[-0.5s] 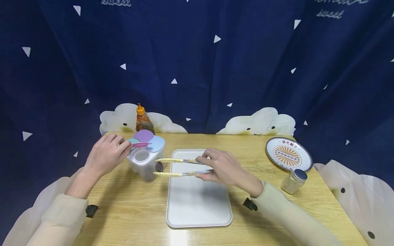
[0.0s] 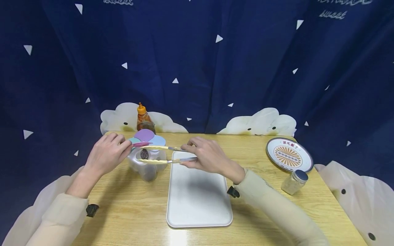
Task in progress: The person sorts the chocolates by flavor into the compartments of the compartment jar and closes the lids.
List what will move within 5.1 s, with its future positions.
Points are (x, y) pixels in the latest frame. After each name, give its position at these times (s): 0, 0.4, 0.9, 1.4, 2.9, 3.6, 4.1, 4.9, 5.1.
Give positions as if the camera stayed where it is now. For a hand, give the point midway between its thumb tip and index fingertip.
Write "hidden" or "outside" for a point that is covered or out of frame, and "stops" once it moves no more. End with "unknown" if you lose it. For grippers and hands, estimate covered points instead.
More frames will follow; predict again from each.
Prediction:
metal tongs with yellow tips: (172, 155) (171, 153) (179, 156) (204, 161) (250, 160) (250, 164) stops
right hand: (183, 156) (180, 154) (191, 158) (212, 163) (255, 162) (255, 168) (241, 158) (178, 154) (167, 152)

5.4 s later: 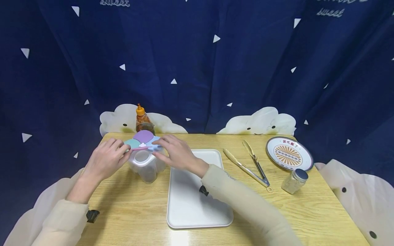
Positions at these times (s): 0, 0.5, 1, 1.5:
left hand: (131, 149) (134, 153) (137, 159) (139, 159)
right hand: (155, 149) (150, 153) (149, 158) (148, 159)

